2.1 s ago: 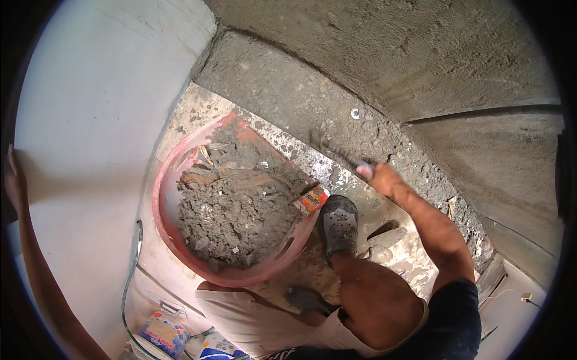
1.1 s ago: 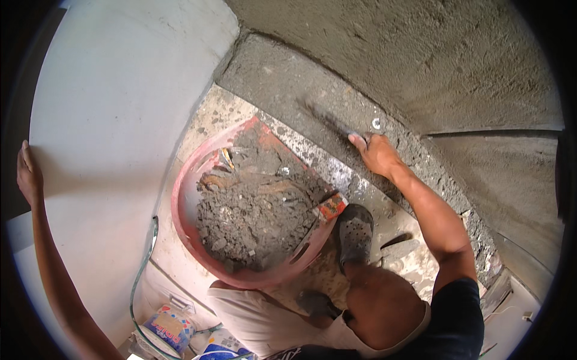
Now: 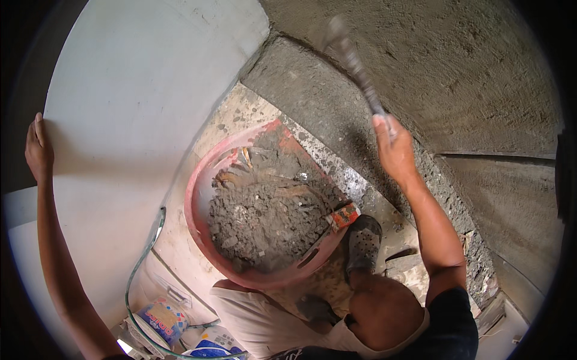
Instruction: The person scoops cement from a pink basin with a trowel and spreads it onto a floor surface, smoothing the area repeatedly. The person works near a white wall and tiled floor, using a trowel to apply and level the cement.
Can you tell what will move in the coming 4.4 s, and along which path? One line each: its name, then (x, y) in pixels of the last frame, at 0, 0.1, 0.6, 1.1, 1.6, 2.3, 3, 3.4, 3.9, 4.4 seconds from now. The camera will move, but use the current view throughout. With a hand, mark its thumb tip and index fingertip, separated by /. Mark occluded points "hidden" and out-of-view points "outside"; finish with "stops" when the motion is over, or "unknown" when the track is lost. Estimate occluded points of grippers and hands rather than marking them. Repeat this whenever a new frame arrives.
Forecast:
metal-handled hammer: (359, 74) (400, 67) (326, 61) (292, 41) (293, 68) (280, 66) (283, 64) (279, 77) (270, 86) (301, 71)
right hand: (372, 125)/(375, 133) (376, 130)/(378, 134) (334, 106)/(340, 114) (301, 81)/(310, 86) (295, 91)/(304, 95) (289, 92)/(299, 103) (294, 88)/(304, 96) (297, 88)/(308, 97) (287, 90)/(305, 98) (310, 79)/(321, 88)

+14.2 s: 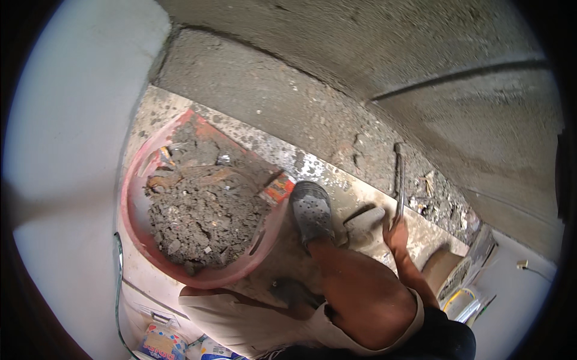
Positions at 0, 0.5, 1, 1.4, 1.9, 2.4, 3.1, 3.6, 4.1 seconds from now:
metal-handled hammer: (399, 180) (356, 162) stops
cement trowel: (362, 222) (362, 222) (255, 62) (209, 35) (198, 58) (191, 40) (162, 42) (156, 55) (205, 49)
right hand: (382, 223)/(388, 221) (359, 242)/(361, 240) (286, 96)/(289, 80) (227, 60)/(233, 49) (225, 76)/(224, 63) (219, 52)/(227, 53) (191, 49)/(197, 49) (194, 48)/(200, 49) (250, 58)/(242, 48)

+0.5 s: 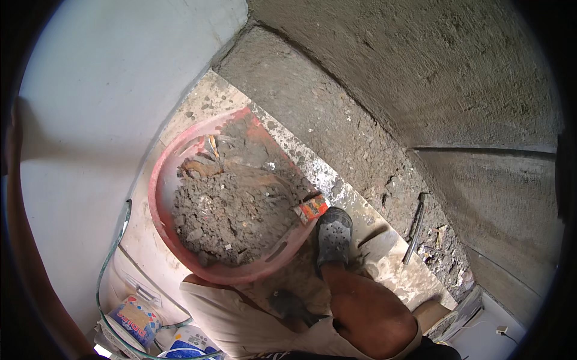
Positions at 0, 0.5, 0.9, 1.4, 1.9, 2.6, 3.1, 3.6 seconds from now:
cement trowel: (376, 246) (322, 83) (280, 41) (264, 60) (265, 40) (241, 33) (229, 42) (277, 54)
right hand: (362, 273)/(363, 271) (338, 122)/(343, 107) (288, 69)/(295, 61) (282, 84)/(283, 72) (285, 60)/(290, 63) (260, 49)/(265, 51) (263, 48)/(267, 51) (312, 75)/(306, 63)

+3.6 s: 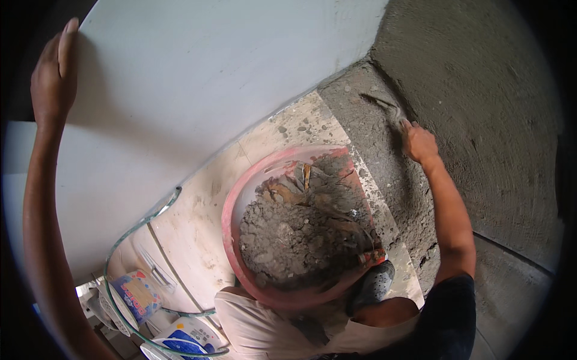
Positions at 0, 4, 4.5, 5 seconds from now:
cement trowel: (384, 106) (400, 208) (390, 186) (384, 161)
small white round disc: hidden hidden (390, 183) (278, 253)
right hand: (404, 135)/(400, 121) (410, 230)/(413, 227) (404, 210)/(406, 206) (399, 196)/(400, 191)

